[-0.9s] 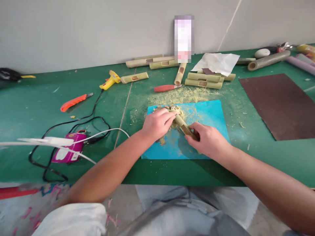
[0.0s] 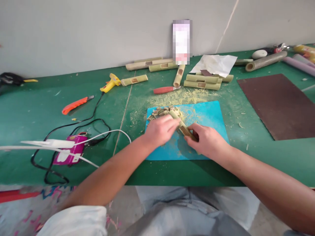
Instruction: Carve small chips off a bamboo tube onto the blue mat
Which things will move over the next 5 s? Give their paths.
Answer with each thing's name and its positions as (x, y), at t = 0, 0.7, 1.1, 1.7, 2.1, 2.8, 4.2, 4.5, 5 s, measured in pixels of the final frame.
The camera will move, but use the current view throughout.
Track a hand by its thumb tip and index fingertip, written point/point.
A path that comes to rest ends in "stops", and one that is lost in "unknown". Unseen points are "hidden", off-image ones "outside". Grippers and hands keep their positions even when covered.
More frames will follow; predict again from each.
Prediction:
left hand: (177, 121)/(179, 118) (177, 121)/(178, 117) (177, 120)/(179, 117) (172, 114)/(174, 110) (179, 122)/(180, 119) (177, 120)/(179, 117) stops

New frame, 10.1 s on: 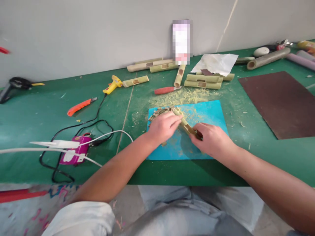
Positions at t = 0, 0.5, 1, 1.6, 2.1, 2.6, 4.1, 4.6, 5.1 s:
left hand: (179, 119)/(181, 115) (180, 121)/(181, 117) (180, 122)/(182, 118) (178, 119)/(179, 115) (176, 117)/(178, 113) (174, 114)/(175, 110) (179, 121)/(181, 116) (182, 124)/(183, 119) (180, 121)/(182, 117)

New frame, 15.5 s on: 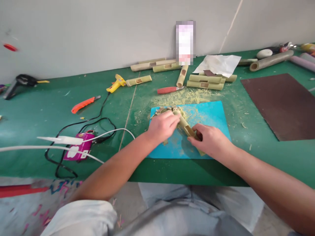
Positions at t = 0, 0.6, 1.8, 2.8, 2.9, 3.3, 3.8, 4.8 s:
left hand: (181, 123)/(182, 119) (177, 119)/(180, 116) (181, 119)/(182, 115) (180, 118)/(181, 116) (181, 119)/(182, 116) (177, 115)/(179, 111) (181, 123)/(182, 120) (183, 125)/(185, 122)

